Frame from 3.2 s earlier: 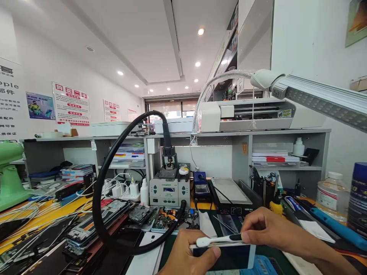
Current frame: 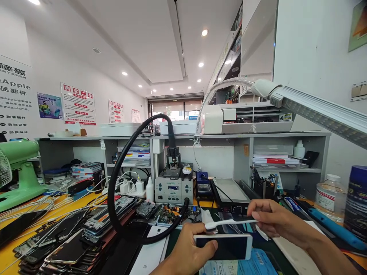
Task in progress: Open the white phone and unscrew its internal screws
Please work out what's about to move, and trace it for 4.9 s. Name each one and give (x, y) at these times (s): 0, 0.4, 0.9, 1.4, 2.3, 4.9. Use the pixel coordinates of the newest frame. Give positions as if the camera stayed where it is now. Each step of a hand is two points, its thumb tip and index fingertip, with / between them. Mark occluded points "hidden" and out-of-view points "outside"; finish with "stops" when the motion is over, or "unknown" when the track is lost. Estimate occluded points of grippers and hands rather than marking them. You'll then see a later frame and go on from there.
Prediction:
left hand: (217, 243)/(212, 238) (217, 244)/(215, 246) (218, 244)/(209, 252) (218, 243)/(213, 249) (218, 244)/(216, 250) (221, 242)/(220, 254)
right hand: (251, 212)/(251, 218) (252, 208)/(247, 211) (247, 202)/(241, 206) (239, 199)/(235, 204) (240, 200)/(242, 205) (232, 199)/(227, 199)

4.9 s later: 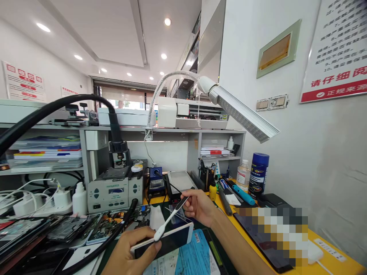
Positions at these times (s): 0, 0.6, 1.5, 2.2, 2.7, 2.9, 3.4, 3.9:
white and black toothbrush: (171, 216) (164, 217) (170, 213) (175, 212) (165, 217) (164, 217) (178, 211) (166, 216)
left hand: (162, 238)/(161, 251) (161, 239)/(156, 251) (162, 239)/(151, 254) (161, 240)/(157, 253) (161, 240)/(157, 251) (161, 239)/(157, 250) (161, 240)/(160, 249) (161, 240)/(155, 253)
right hand: (181, 189)/(177, 191) (174, 195)/(172, 202) (178, 191)/(179, 199) (181, 191)/(185, 199) (174, 193)/(175, 202) (174, 194)/(177, 205) (182, 190)/(185, 197) (176, 193)/(175, 201)

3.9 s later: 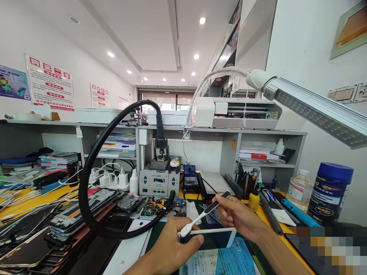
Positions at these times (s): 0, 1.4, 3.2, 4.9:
white smartphone: (209, 240) (197, 229) (172, 230) (174, 235)
white and black toothbrush: (204, 214) hidden (176, 208) (176, 208)
left hand: (203, 235)/(197, 245) (190, 207)/(190, 204) (173, 190)/(179, 221) (176, 192)/(181, 224)
right hand: (216, 194)/(213, 201) (219, 193)/(228, 208) unknown

